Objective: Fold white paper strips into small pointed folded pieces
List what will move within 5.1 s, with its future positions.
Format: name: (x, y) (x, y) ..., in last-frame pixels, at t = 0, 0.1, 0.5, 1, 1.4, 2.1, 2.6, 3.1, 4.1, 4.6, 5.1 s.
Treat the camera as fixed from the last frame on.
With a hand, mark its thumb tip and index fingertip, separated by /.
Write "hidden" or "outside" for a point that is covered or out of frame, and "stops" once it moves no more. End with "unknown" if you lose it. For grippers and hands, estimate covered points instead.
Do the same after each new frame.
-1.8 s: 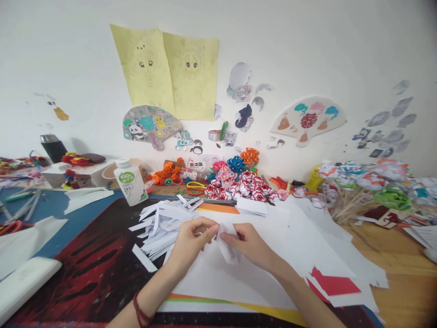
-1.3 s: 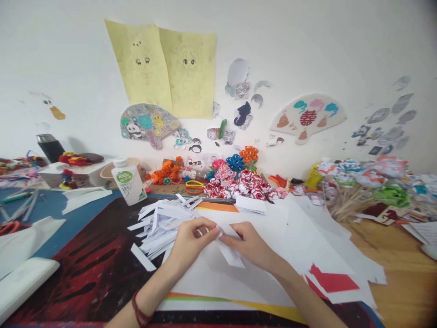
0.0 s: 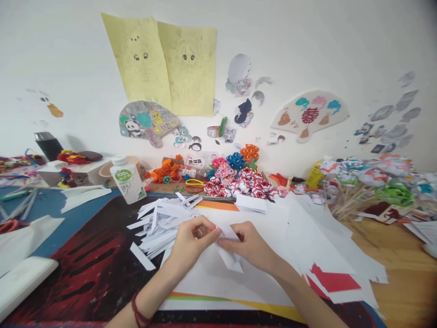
white paper piece with folded corners: (229, 251) (229, 252) (230, 252) (230, 253) (230, 252) (229, 251) (230, 251) (231, 250) (230, 247) (228, 233) (232, 219)
right hand: (219, 242)/(231, 251) (219, 244)/(232, 251) (220, 237)/(235, 249) (222, 239)/(235, 250) (221, 239)/(239, 248) (221, 236)/(241, 240) (223, 235)/(243, 237) (224, 232)/(244, 236) (224, 229)/(231, 235) (225, 229)/(227, 231) (223, 233)/(220, 226)

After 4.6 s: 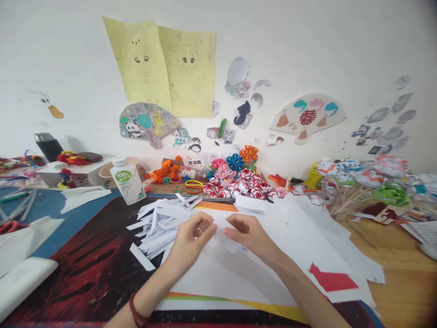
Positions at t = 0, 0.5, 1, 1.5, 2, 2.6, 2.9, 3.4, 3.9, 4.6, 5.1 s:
white paper piece with folded corners: (227, 233) (231, 219) (229, 216) (234, 221) (229, 218) (223, 212) (227, 211) (221, 212) (228, 212) (230, 215) (228, 216)
left hand: (217, 225)/(214, 228) (219, 225)/(213, 230) (222, 231)/(217, 239) (224, 238)/(216, 246) (221, 233)/(211, 241) (221, 229)/(211, 239) (216, 232)/(218, 220) (212, 235)/(221, 231) (213, 227)/(213, 221) (217, 228)/(215, 239) (216, 227)/(212, 240)
right hand: (224, 229)/(226, 231) (222, 233)/(219, 226) (223, 231)/(220, 234) (226, 241)/(225, 240) (231, 235)/(229, 239) (222, 226)/(222, 233) (227, 222)/(233, 233) (225, 225)/(233, 237) (223, 229)/(220, 229) (221, 234)/(218, 236) (221, 234)/(219, 239)

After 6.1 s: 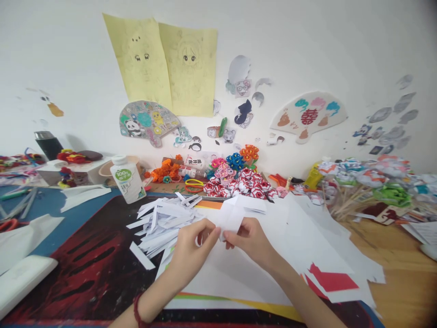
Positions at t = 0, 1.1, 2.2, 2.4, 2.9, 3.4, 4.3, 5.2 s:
white paper piece with folded corners: (230, 217) (229, 217) (228, 215) (226, 217) (225, 224) (224, 225) (222, 229) (222, 235)
left hand: (219, 229)/(215, 242) (220, 229)/(216, 244) (220, 230)/(214, 243) (217, 229)/(208, 241) (216, 236)/(206, 247) (214, 224)/(208, 238) (210, 227)/(209, 232) (209, 239)/(214, 234)
right hand: (225, 234)/(223, 237) (225, 234)/(223, 237) (225, 228)/(224, 234) (237, 215)/(229, 218) (237, 220)/(236, 216) (238, 215)/(238, 223) (233, 228)/(236, 232) (234, 240)/(229, 235)

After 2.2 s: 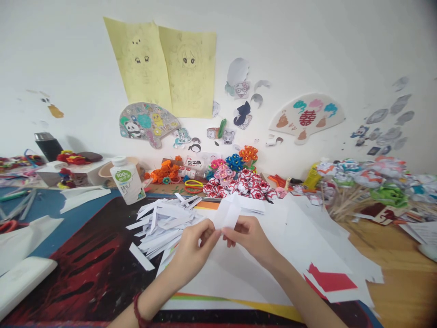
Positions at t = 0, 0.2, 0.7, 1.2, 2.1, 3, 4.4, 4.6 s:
white paper piece with folded corners: (227, 215) (225, 217) (224, 225) (223, 225) (221, 229) (221, 235) (220, 242) (220, 243)
left hand: (219, 230)/(213, 243) (216, 229)/(207, 241) (215, 237)/(205, 247) (213, 225)/(208, 239) (210, 227)/(208, 232) (208, 240)/(213, 235) unknown
right hand: (224, 229)/(223, 234) (236, 215)/(228, 218) (236, 220)/(235, 216) (237, 215)/(237, 223) (232, 228)/(235, 232) (233, 241)/(228, 235) (229, 239)/(223, 237) (229, 238)/(226, 239)

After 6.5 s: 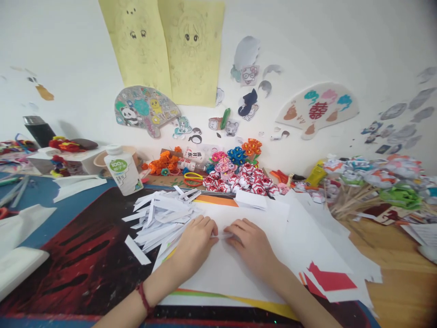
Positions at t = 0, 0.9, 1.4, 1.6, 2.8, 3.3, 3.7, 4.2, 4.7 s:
white paper piece with folded corners: (222, 237) (226, 236) (229, 226) (226, 228) (222, 241) (224, 247) stops
left hand: (215, 238)/(215, 236) (212, 225)/(215, 217) (227, 242)/(216, 244) (221, 234)/(214, 247) (212, 243)/(211, 244) (215, 250)/(213, 254) (214, 252)/(213, 255) stops
right hand: (229, 237)/(225, 236) (235, 231)/(232, 234) (233, 227)/(234, 234) (227, 238)/(227, 242) (232, 245)/(233, 247) (232, 242)/(230, 248) (230, 247)/(227, 246) (228, 250)/(232, 254) (230, 246)/(233, 252)

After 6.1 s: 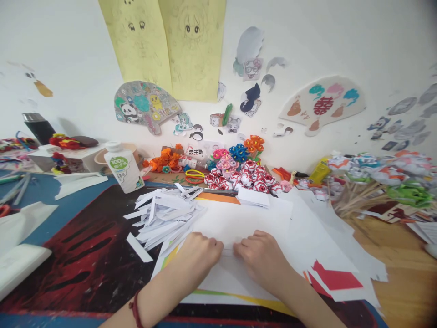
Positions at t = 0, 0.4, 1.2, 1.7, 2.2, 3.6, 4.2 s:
white paper piece with folded corners: (228, 251) (226, 244) (228, 241) (229, 240) (232, 237) hidden hidden
left hand: (211, 251)/(214, 256) (220, 246)/(221, 244) (214, 247)/(212, 251) (225, 246)/(221, 251) (223, 238)/(221, 244) (183, 201)/(186, 197) (204, 220)/(211, 219)
right hand: (240, 248)/(241, 257) (236, 247)/(234, 247) (239, 246)/(239, 249) (234, 241)/(234, 246) (243, 235)/(241, 244) (255, 201)/(253, 195) (260, 192)/(255, 192)

